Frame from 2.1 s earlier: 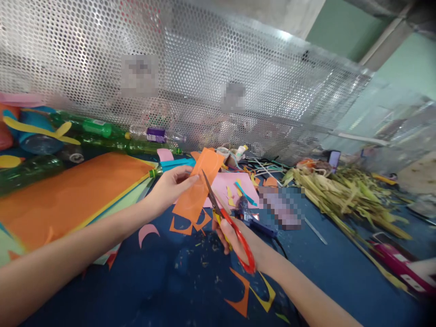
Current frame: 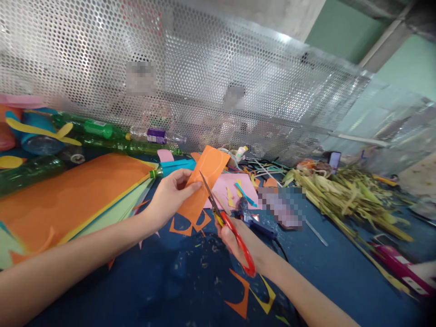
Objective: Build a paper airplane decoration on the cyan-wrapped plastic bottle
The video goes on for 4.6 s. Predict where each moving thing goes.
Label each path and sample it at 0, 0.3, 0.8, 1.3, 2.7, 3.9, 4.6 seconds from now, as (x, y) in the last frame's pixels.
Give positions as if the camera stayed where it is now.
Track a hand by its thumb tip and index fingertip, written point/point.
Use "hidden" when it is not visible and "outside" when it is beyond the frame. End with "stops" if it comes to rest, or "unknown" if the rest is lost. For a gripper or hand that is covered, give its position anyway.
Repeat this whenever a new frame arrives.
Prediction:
orange paper strip: (203, 184) (203, 184) (202, 184) (202, 185) (206, 191) (206, 193) (207, 196)
left hand: (202, 183)/(199, 181) (202, 184)/(200, 182) (203, 183)/(200, 181) (202, 183)/(200, 181) (208, 190)/(205, 190) (211, 193)/(212, 188) (211, 194)/(211, 190)

